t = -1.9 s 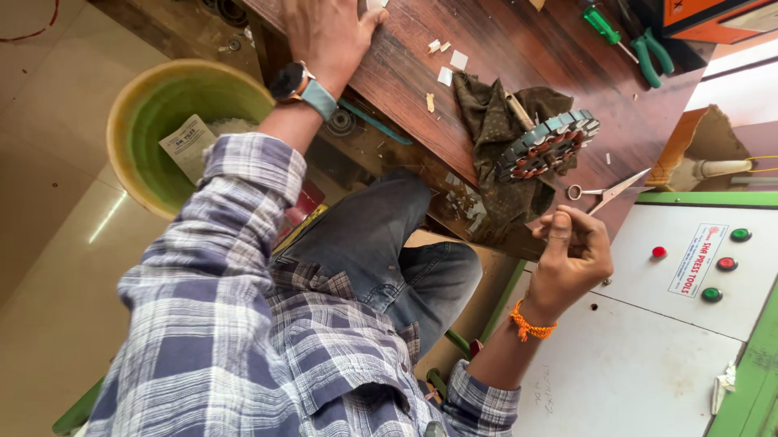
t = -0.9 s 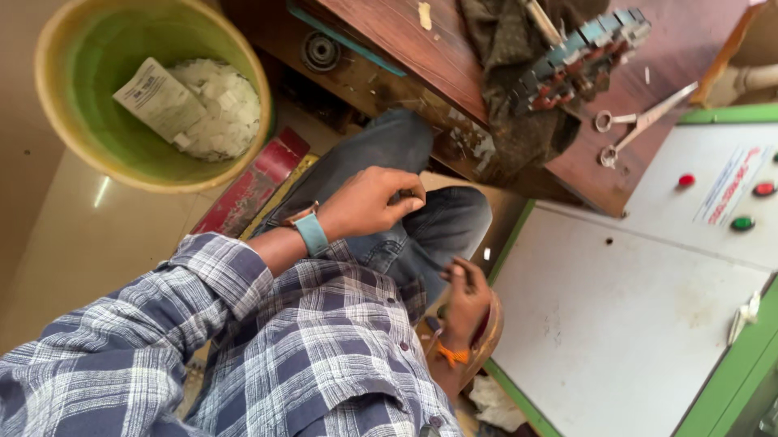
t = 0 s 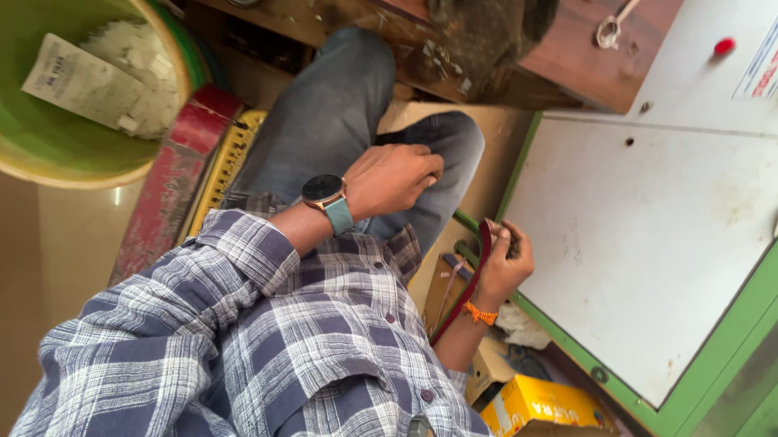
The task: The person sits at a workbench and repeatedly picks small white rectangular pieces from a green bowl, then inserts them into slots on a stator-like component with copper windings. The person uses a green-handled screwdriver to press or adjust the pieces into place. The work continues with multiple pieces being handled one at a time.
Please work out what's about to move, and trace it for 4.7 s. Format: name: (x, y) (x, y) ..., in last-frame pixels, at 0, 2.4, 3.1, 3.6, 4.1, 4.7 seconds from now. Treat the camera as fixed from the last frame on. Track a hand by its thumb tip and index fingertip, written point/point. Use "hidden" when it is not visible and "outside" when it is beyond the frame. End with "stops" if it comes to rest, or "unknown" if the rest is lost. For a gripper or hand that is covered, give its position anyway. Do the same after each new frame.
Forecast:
small white insulation piece: hidden outside (444, 164) (459, 180) (497, 175) (539, 89)
left hand: (428, 181)/(430, 178) outside (436, 160)/(437, 161) (447, 195)/(461, 175) (491, 190)/(473, 170) outside
right hand: (507, 231)/(503, 224) (507, 204)/(503, 201) (462, 164)/(459, 154) (465, 179)/(463, 162) (503, 185)/(508, 176) (545, 103)/(550, 110)

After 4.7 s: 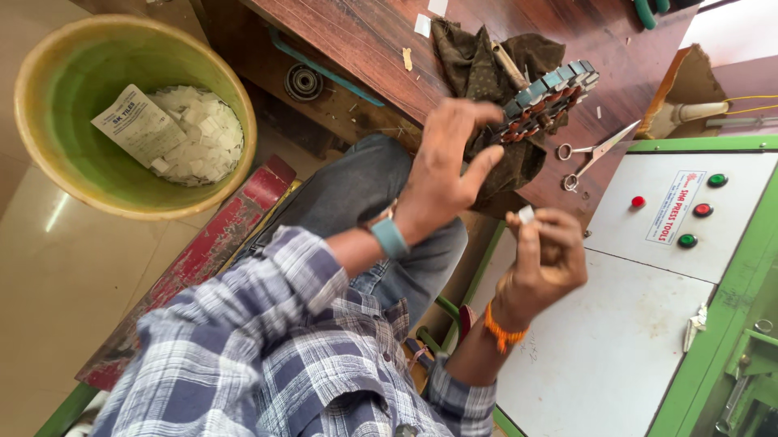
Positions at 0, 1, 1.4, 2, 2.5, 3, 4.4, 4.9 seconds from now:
stator with copper windings and shaft: (543, 102) (564, 85) (568, 85) (575, 89) (572, 88) (561, 102) stops
small white insulation piece: (525, 215) (562, 133) (578, 97) hidden hidden hidden hidden hidden
small white insulation piece: hidden hidden hidden hidden outside outside (432, 246) (468, 240)
left hand: (495, 154)/(489, 127) (558, 112)/(565, 66) (560, 118)/(568, 60) (564, 126)/(567, 75) (556, 120)/(569, 70) (552, 81)/(536, 4) (417, 262)/(434, 245) (464, 251)/(444, 238)
right hand: (529, 225)/(532, 231) (573, 91)/(584, 98) (582, 101)/(596, 96) (579, 107)/(590, 105) (578, 114)/(583, 102) (551, 156)/(551, 143) (431, 241)/(429, 237) (460, 258)/(460, 244)

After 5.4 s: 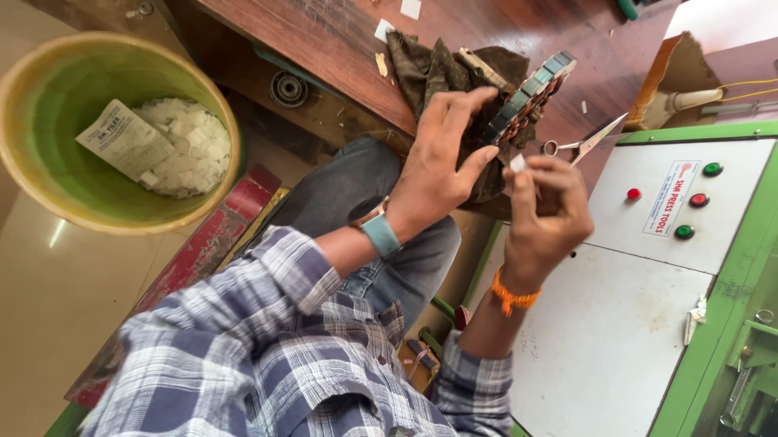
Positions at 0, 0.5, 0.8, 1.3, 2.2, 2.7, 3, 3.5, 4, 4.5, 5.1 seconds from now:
stator with copper windings and shaft: (530, 100) (529, 89) (533, 94) (536, 94) (547, 91) (555, 85) (552, 83) (547, 92) (550, 94) stops
green-handled screwdriver: outside outside outside outside outside outside (664, 131) (531, 165) (525, 181) (513, 174) (581, 170)
small white insulation piece: (517, 164) (524, 133) (528, 114) (522, 114) hidden hidden hidden hidden hidden hidden hidden
left hand: (490, 148)/(489, 91) (495, 136)/(513, 78) (506, 145)/(520, 78) (499, 145)/(518, 82) (521, 149)/(522, 101) (532, 149)/(522, 105) (532, 149)/(526, 76) (528, 158)/(529, 89) (519, 156)/(528, 92) (514, 153)/(526, 94) (520, 159)/(526, 100)
right hand: (521, 174)/(528, 176) (517, 108)/(526, 107) (534, 116)/(554, 101) (531, 119)/(541, 117) outside (686, 12)/outside (642, 188)/(682, 189) (539, 178)/(556, 208) (536, 172)/(547, 201) (517, 150)/(532, 186) (584, 134)/(591, 166)

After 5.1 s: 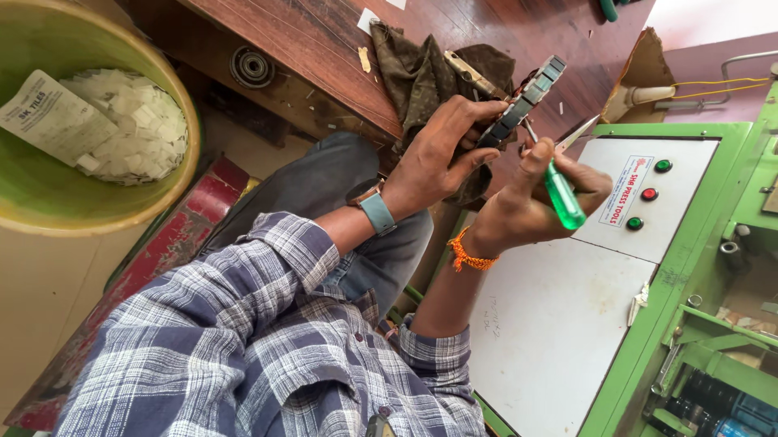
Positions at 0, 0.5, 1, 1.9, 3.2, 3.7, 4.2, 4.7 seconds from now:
stator with copper windings and shaft: (523, 103) (520, 104) (507, 108) stops
green-handled screwdriver: (554, 182) (606, 150) (571, 132) (522, 107) stops
small white insulation piece: hidden hidden hidden hidden hidden hidden outside (323, 116)
left hand: (494, 157)/(503, 103) (493, 158)/(498, 108) (314, 160)/(317, 150) (184, 145)/(179, 136) unknown
right hand: (553, 138)/(556, 167) (599, 130)/(583, 138) (555, 123)/(550, 123) (583, 151)/(575, 147) (538, 136)/(522, 141) (539, 134)/(521, 140) (538, 136)/(523, 141) (489, 207)/(470, 201)

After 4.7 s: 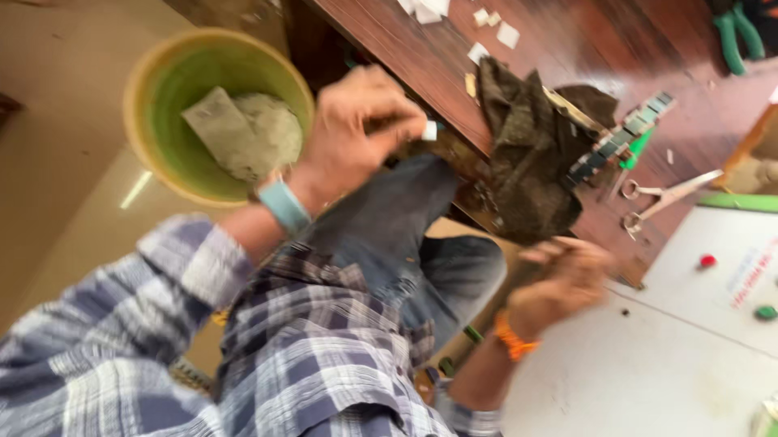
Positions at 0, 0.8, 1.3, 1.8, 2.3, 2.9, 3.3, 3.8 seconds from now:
stator with copper windings and shaft: (620, 138) (620, 138) (620, 138) (620, 138) (628, 135) (629, 120) (631, 124) (622, 119)
dark olive dotted cloth: (535, 152) (535, 152) (535, 152) (535, 152) (535, 152) (542, 196) (551, 195) (551, 195)
small white insulation piece: (428, 130) (448, 271) (480, 287) (510, 303) (558, 254) (609, 222) (643, 200) (627, 121)
left hand: (411, 131)/(405, 125) (449, 280)/(458, 262) (500, 290)/(476, 284) (526, 285)/(516, 271) (600, 179)/(617, 116) (607, 110)/(621, 74) (613, 131)/(633, 83) (591, 147)/(612, 95)
right hand: (585, 251)/(562, 243) (457, 270)/(449, 267) (490, 303)/(494, 294) (517, 306)/(514, 305) (562, 264)/(564, 265) (589, 164)/(591, 163) (651, 198)/(655, 197) (638, 121)/(646, 121)

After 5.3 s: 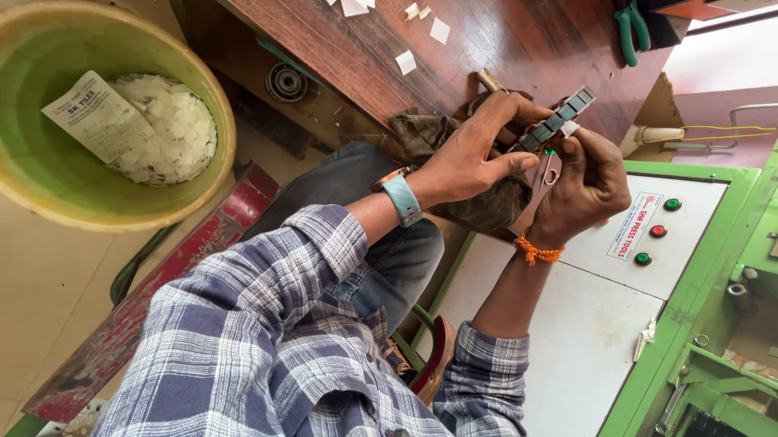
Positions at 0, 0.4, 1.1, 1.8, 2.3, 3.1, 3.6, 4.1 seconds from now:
small white insulation piece: hidden hidden hidden hidden hidden (452, 203) (467, 260) hidden
left hand: (534, 165)/(547, 112) (536, 169)/(547, 117) (526, 151)/(548, 97) (523, 118)/(523, 80) unknown
right hand: (569, 133)/(578, 132) (561, 130)/(572, 131) (547, 141)/(555, 125) (516, 156)/(538, 135) (497, 165)/(505, 147) (452, 217)/(447, 192) (472, 260)/(472, 241) (498, 282)/(506, 286)

